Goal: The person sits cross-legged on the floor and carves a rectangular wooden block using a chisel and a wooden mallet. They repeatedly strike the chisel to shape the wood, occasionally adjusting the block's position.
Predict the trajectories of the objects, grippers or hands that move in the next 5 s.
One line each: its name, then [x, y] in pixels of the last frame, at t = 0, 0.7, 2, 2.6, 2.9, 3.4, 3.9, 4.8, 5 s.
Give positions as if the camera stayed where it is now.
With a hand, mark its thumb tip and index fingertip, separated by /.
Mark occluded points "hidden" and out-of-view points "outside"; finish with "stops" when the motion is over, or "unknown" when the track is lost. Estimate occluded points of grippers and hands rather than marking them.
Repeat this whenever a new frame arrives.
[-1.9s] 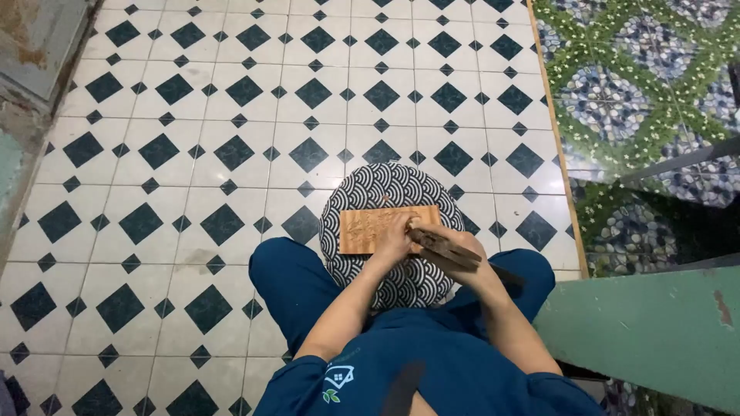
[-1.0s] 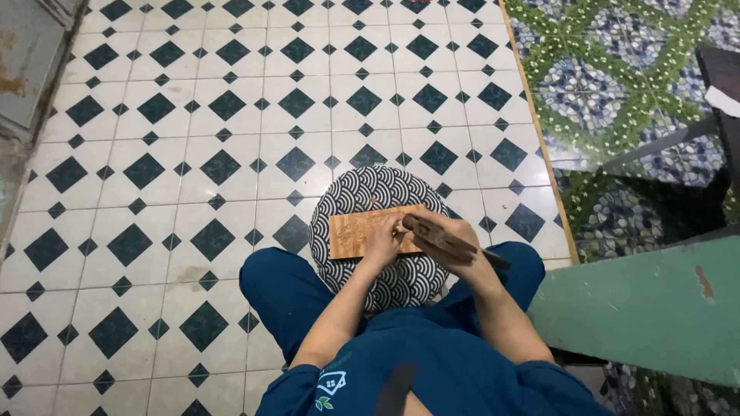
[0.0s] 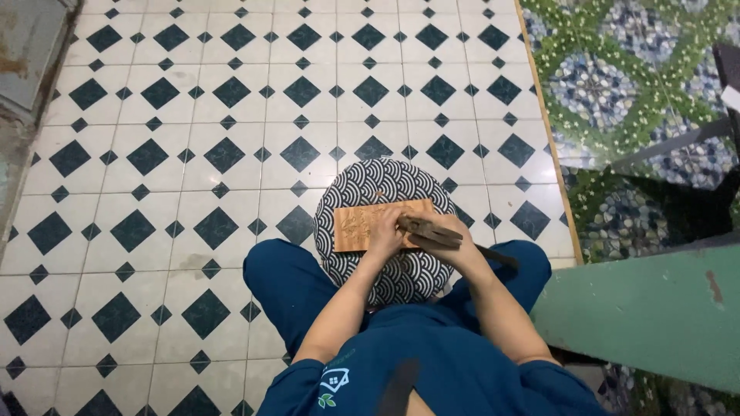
dark brown mallet: [436, 233] [432, 230] [431, 228] [442, 219] [431, 228] [439, 225] [433, 229] stops
right hand: [406, 229]/[410, 215] [400, 224]/[408, 227] [400, 227]/[402, 212] [409, 225]/[403, 196] [404, 228]/[404, 211] [406, 234]/[402, 207] stops

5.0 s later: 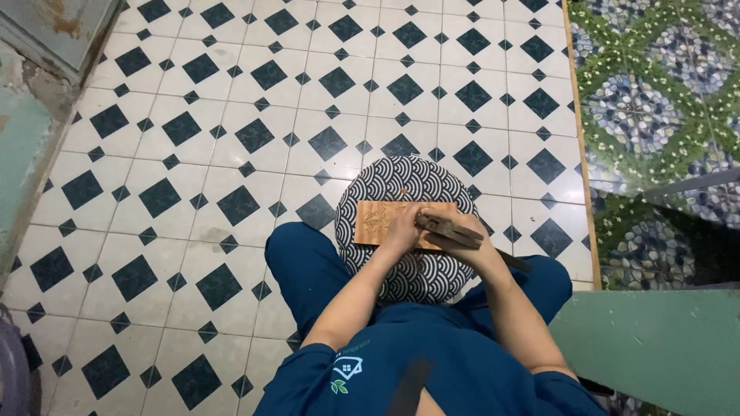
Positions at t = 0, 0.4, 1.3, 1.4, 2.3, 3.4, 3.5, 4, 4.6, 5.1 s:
dark brown mallet: [453, 232] [454, 230] [458, 231] [456, 230] [459, 230] [463, 232] [469, 231] [484, 228] [464, 242] [459, 243]
left hand: [426, 221]/[427, 208] [427, 224]/[426, 210] [424, 222]/[426, 208] [425, 222]/[425, 208] [428, 220]/[429, 211] [428, 223]/[430, 212] [427, 217]/[427, 211] [429, 219]/[425, 206] [425, 233]/[430, 221] [419, 229]/[424, 222]
right hand: [428, 232]/[425, 206] [419, 225]/[421, 203] [422, 232]/[419, 200] [426, 229]/[420, 202] [428, 221]/[433, 222] [430, 231]/[433, 221] [436, 236]/[438, 213] [445, 227]/[449, 200] [433, 238]/[436, 227] [431, 243]/[432, 221]

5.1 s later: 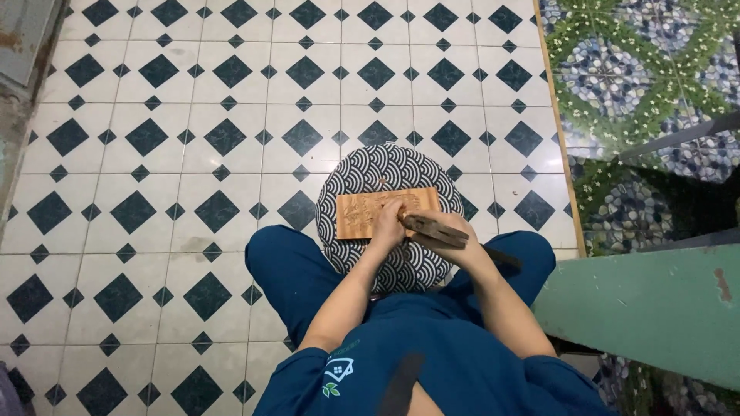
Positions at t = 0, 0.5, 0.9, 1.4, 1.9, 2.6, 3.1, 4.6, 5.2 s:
dark brown mallet: [441, 232] [438, 237] [451, 237] [441, 232] [457, 250] [459, 250] [455, 265] [434, 230] [436, 233]
wooden-handled chisel: [402, 214] [399, 216] [400, 213] [400, 212] [413, 234] [406, 234] [400, 243] [396, 221] [395, 224]
left hand: [402, 219]/[406, 212] [398, 220]/[404, 213] [401, 217]/[404, 210] [410, 221]/[404, 206] [413, 236]/[423, 222] [420, 237]/[414, 230] [409, 243]/[410, 239] [408, 218]/[395, 227] [407, 222]/[396, 228]
right hand: [413, 235]/[411, 212] [411, 224]/[414, 216] [419, 234]/[416, 213] [405, 236]/[406, 218] [420, 248]/[415, 227] [430, 254]/[415, 241] [431, 270]/[412, 258] [408, 221]/[406, 206] [403, 229]/[405, 217]

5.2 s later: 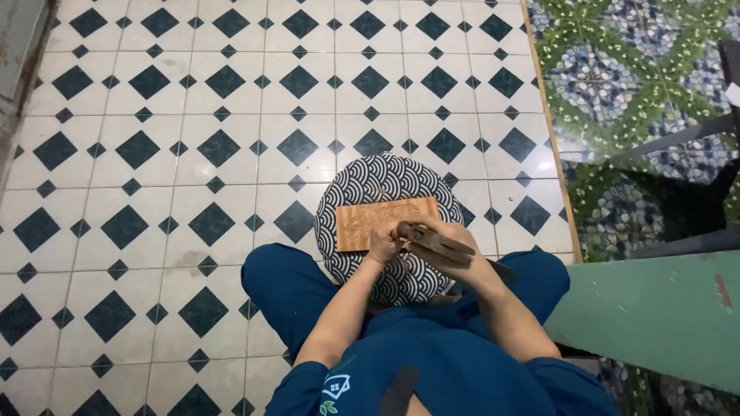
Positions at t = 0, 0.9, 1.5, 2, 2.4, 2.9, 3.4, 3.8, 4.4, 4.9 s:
left hand: [407, 232]/[396, 238] [414, 229]/[404, 233] [411, 228]/[401, 232] [421, 228]/[403, 234] [422, 228]/[403, 234] [418, 227]/[405, 233] stops
right hand: [407, 242]/[408, 229] [417, 237]/[414, 217] [418, 239]/[415, 223] [414, 234]/[411, 206] [420, 241]/[418, 218] [418, 244]/[414, 220] stops

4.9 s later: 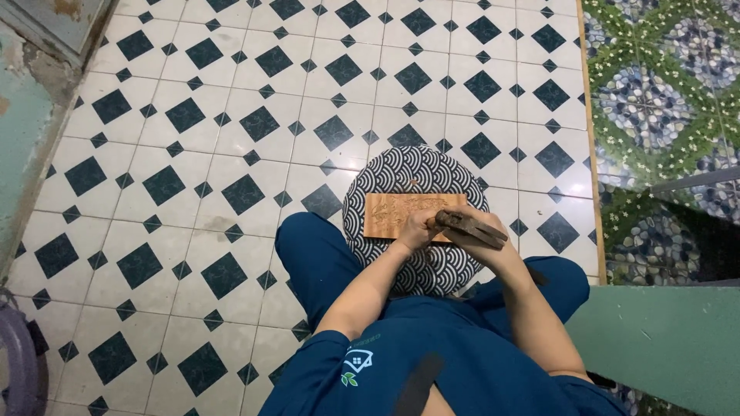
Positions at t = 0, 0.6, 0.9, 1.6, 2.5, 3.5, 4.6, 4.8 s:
left hand: [448, 224]/[438, 226] [448, 224]/[438, 225] [450, 223]/[437, 226] [448, 224]/[434, 225] [451, 222]/[449, 208] [452, 216]/[439, 221] [450, 225]/[445, 221] [447, 225]/[444, 216]
right hand: [442, 232]/[444, 210] [442, 231]/[441, 209] [448, 233]/[445, 212] [453, 230]/[453, 206] [450, 236]/[449, 210] [448, 216]/[454, 219] [436, 237]/[440, 224] [434, 235]/[438, 217]

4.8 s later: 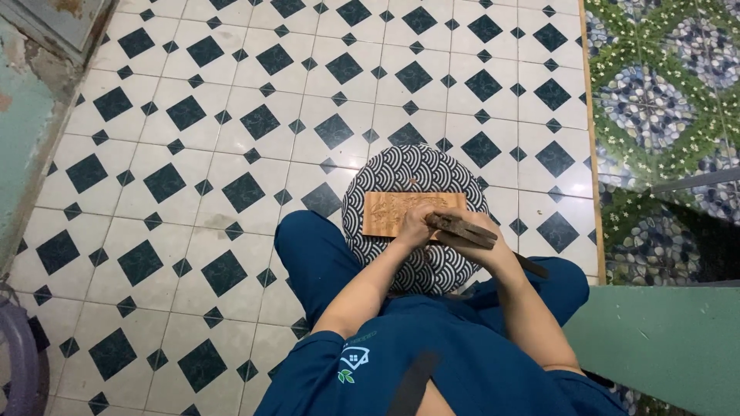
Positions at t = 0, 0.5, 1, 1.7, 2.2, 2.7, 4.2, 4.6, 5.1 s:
dark brown mallet: [466, 232] [468, 228] [470, 230] [461, 226] [483, 233] [469, 237] [461, 232] stops
right hand: [433, 233]/[436, 215] [437, 230]/[438, 213] [445, 224]/[446, 216] [434, 223]/[432, 203] [459, 224]/[448, 203] [437, 237]/[436, 219] [433, 227]/[432, 215] stops

